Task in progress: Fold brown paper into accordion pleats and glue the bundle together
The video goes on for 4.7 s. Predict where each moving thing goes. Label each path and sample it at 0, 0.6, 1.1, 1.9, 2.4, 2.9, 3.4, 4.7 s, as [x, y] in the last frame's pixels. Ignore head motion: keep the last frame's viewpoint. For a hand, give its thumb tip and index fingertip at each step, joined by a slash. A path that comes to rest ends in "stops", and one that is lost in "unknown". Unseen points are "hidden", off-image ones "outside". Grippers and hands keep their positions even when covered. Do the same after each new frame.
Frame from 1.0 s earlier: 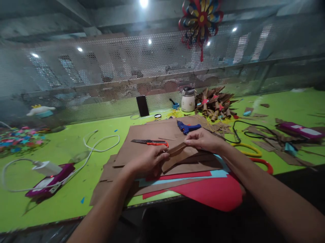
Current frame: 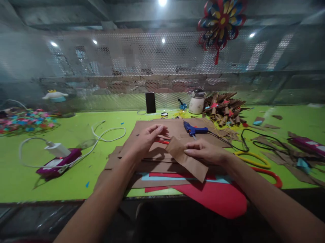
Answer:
pleated brown paper strip: [186, 159] [178, 164] [181, 162] [184, 159] [185, 159] [186, 159] [186, 161] [179, 154]
left hand: [166, 129]/[170, 133] [179, 160]/[178, 161] [176, 160]/[176, 163] [179, 162]/[179, 164] [175, 163]/[176, 167] [173, 163]/[173, 167] [182, 157]/[173, 166] [180, 156]/[175, 162]
right hand: [187, 154]/[180, 157] [180, 161]/[181, 162] [188, 161]/[185, 162] [190, 161]/[189, 164] [201, 162]/[197, 165] [200, 166]/[199, 167] [199, 162]/[198, 163] [183, 153]/[188, 157]

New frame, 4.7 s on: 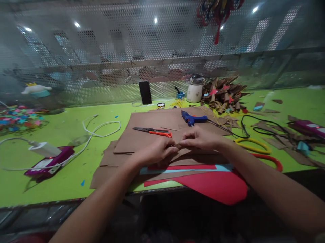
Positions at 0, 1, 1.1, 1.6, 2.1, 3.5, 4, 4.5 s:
pleated brown paper strip: [177, 146] [180, 142] [179, 142] [182, 140] [181, 135] [187, 142] [189, 157] [175, 152]
left hand: [179, 148]/[173, 155] [181, 145]/[178, 148] [181, 144]/[176, 148] [179, 145]/[173, 151] [173, 137]/[170, 145] [183, 151]/[191, 159] [180, 146]/[179, 141] [171, 151]/[168, 153]
right hand: [182, 145]/[187, 149] [184, 142]/[183, 147] [183, 142]/[184, 147] [188, 135]/[192, 138] [190, 128]/[193, 131] [192, 137]/[186, 133] [183, 148]/[178, 152] [182, 151]/[179, 152]

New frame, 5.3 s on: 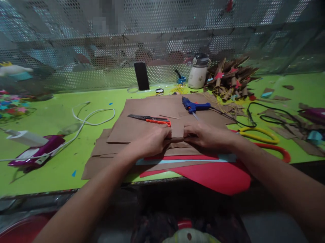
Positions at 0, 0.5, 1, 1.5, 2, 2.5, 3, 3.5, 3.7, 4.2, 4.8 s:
pleated brown paper strip: [177, 139] [179, 140] [181, 141] [180, 141] [179, 139] [182, 136] [178, 132] [179, 131] [179, 130] [176, 134] [181, 129]
left hand: [171, 140]/[169, 143] [166, 141]/[167, 145] [170, 144]/[169, 145] [170, 143]/[168, 146] [179, 138]/[175, 155] [182, 137]/[175, 146] [175, 136]/[172, 140] [176, 135]/[172, 137] [174, 135]/[169, 139] [172, 137]/[171, 138] [174, 132]/[167, 140]
right hand: [187, 140]/[187, 143] [192, 139]/[192, 143] [200, 140]/[195, 144] [194, 144]/[193, 144] [193, 139]/[192, 139] [189, 139]/[178, 131] [186, 137]/[178, 135] [186, 129]/[183, 133] [187, 128]/[187, 132] [182, 136]/[180, 138] [191, 126]/[200, 130]

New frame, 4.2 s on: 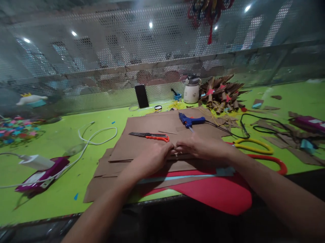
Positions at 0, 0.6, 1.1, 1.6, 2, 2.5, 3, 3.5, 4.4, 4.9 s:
pleated brown paper strip: [175, 150] [179, 146] [178, 146] [171, 135] [174, 136] [177, 137] [175, 139] [171, 139] [167, 132] [168, 130]
left hand: [172, 153]/[171, 154] [173, 149]/[166, 157] [170, 144]/[167, 155] [170, 142]/[168, 133] [164, 136]/[166, 140] [164, 135]/[165, 142] [165, 137]/[169, 139] [162, 137]/[167, 138] [160, 135]/[161, 135] [164, 134]/[169, 139]
right hand: [180, 152]/[179, 154] [188, 142]/[197, 145] [188, 134]/[196, 139] [187, 128]/[195, 134] [186, 130]/[193, 137] [186, 126]/[183, 135] [183, 146]/[172, 131] [181, 141]/[172, 137] [181, 138]/[181, 143] [180, 138]/[178, 139]

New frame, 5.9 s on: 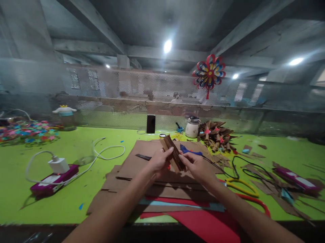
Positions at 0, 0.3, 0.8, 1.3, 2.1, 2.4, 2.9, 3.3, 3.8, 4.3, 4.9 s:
pleated brown paper strip: [173, 153] [172, 155] [174, 158] [174, 159] [170, 163] stops
left hand: [176, 149]/[178, 150] [174, 151]/[178, 151] [176, 154]/[180, 154] [177, 155]/[180, 155] [179, 157]/[180, 158] [178, 156]/[182, 158] [178, 156]/[183, 161] [175, 155]/[175, 151] [176, 155]/[176, 154] [173, 158]/[174, 152] [174, 158]/[181, 156]
right hand: [181, 156]/[180, 163] [180, 157]/[180, 164] [181, 159]/[181, 166] [180, 163]/[179, 166] [180, 170]/[174, 168] [181, 169]/[177, 169] [179, 171]/[177, 171] [178, 170]/[176, 167] [178, 169]/[176, 179] [176, 170]/[175, 179] [176, 171]/[170, 184]

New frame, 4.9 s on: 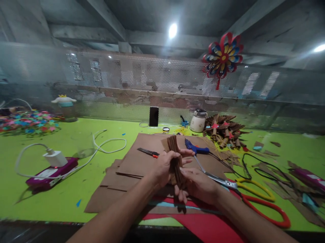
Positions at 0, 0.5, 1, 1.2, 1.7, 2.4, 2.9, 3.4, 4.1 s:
pleated brown paper strip: [175, 160] [173, 160] [178, 155] [179, 154] [178, 154] [181, 151] [180, 152] [179, 152] [181, 155]
left hand: [180, 156]/[188, 154] [178, 157]/[182, 152] [172, 140]/[186, 148] [182, 149]/[184, 149] [185, 156]/[179, 147] [177, 148]/[178, 152] [184, 155]/[183, 151] [184, 155]/[181, 148] [185, 153]/[186, 156]
right hand: [181, 170]/[174, 184] [180, 173]/[176, 182] [182, 166]/[180, 172] [183, 165]/[181, 170] [183, 165]/[183, 171] [185, 164]/[183, 170] [184, 165]/[181, 171] [182, 166]/[180, 172] [182, 168]/[180, 178]

